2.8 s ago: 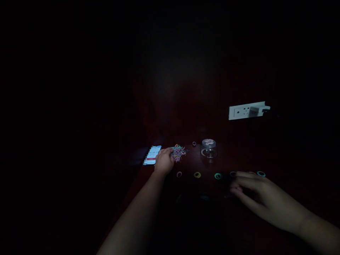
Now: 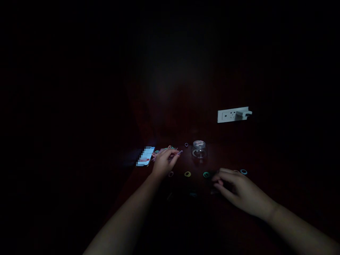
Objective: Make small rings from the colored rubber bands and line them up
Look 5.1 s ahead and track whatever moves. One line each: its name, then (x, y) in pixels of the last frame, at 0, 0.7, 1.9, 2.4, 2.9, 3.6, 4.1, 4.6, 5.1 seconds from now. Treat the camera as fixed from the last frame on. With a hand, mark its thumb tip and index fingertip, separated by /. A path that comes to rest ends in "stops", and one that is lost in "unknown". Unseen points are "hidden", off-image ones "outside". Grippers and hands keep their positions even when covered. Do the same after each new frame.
purple rubber band: (180, 152) (198, 169) (166, 162) (195, 179) (197, 186) stops
left hand: (178, 155)/(179, 153) (198, 170)/(193, 170) (167, 160)/(164, 159) (195, 183)/(193, 177) (196, 187)/(196, 188) (197, 187)/(195, 186) (200, 189)/(198, 186) (201, 192)/(200, 180) (196, 187)/(196, 189)
right hand: (216, 184)/(215, 186) (209, 186)/(203, 175) (181, 147)/(181, 150) (199, 181)/(199, 183) (221, 179)/(220, 179) (205, 188)/(202, 181) (202, 189)/(202, 186) (205, 188)/(206, 192) (207, 188)/(208, 192)

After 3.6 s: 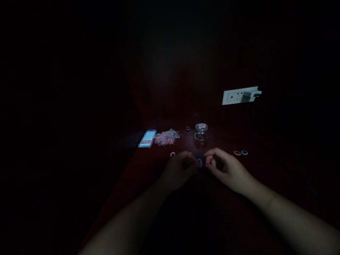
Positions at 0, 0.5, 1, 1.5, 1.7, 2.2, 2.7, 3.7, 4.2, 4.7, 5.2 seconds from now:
purple rubber band: (200, 162) (201, 162) (201, 162) (201, 164) (203, 163) (200, 166) (205, 161) (221, 153) stops
left hand: (199, 164)/(197, 164) (202, 166)/(200, 164) (203, 168)/(202, 159) (198, 165)/(197, 167) (197, 166)/(197, 169) (199, 165)/(198, 167) (199, 165)/(198, 167) (181, 153)/(181, 153) (160, 146)/(161, 144) (163, 153)/(164, 147) (165, 151)/(163, 142)
right hand: (206, 165)/(204, 159) (203, 166)/(204, 164) (207, 165)/(208, 168) (209, 165)/(210, 168) (213, 161)/(213, 163) (204, 171)/(200, 163) (210, 161)/(208, 161) (222, 151)/(220, 153) (226, 153)/(220, 153) (226, 151)/(220, 152) unknown

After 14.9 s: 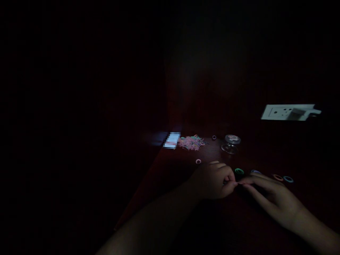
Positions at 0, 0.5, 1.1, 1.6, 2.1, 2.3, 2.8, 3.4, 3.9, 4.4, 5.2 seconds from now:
left hand: (236, 184)/(233, 182) (235, 184)/(232, 183) (233, 184)/(231, 183) (234, 186)/(230, 182) (232, 185)/(229, 182) (232, 184)/(230, 183) (231, 184)/(230, 183) (231, 185)/(231, 184) (230, 185)/(229, 183) (228, 185)/(229, 183) (232, 188)/(231, 185)
right hand: (244, 187)/(238, 185) (244, 186)/(241, 186) (244, 186)/(243, 189) (245, 186)/(246, 191) (245, 186)/(245, 191) (244, 186)/(245, 190) (245, 186)/(245, 189) (246, 186)/(247, 191) stops

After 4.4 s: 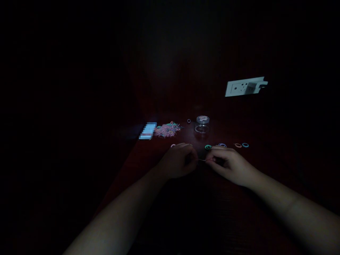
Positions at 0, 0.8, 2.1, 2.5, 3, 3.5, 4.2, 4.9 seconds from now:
thin pink rubber band: (202, 160) (202, 161) (214, 156) (213, 154) (213, 157) (215, 158) (214, 161) (213, 161)
left hand: (195, 161)/(195, 160) (197, 163)/(196, 161) (195, 161)/(196, 161) (196, 161)/(196, 161) (195, 161)/(195, 162) (195, 161)/(195, 161) (195, 161)/(196, 161) (179, 143)/(179, 145)
right hand: (208, 161)/(209, 165) (207, 161)/(208, 165) (218, 155)/(219, 159) (218, 156)/(219, 159) (219, 158)/(218, 161) (220, 158)/(219, 161) (217, 161)/(214, 158) (214, 161)/(211, 164)

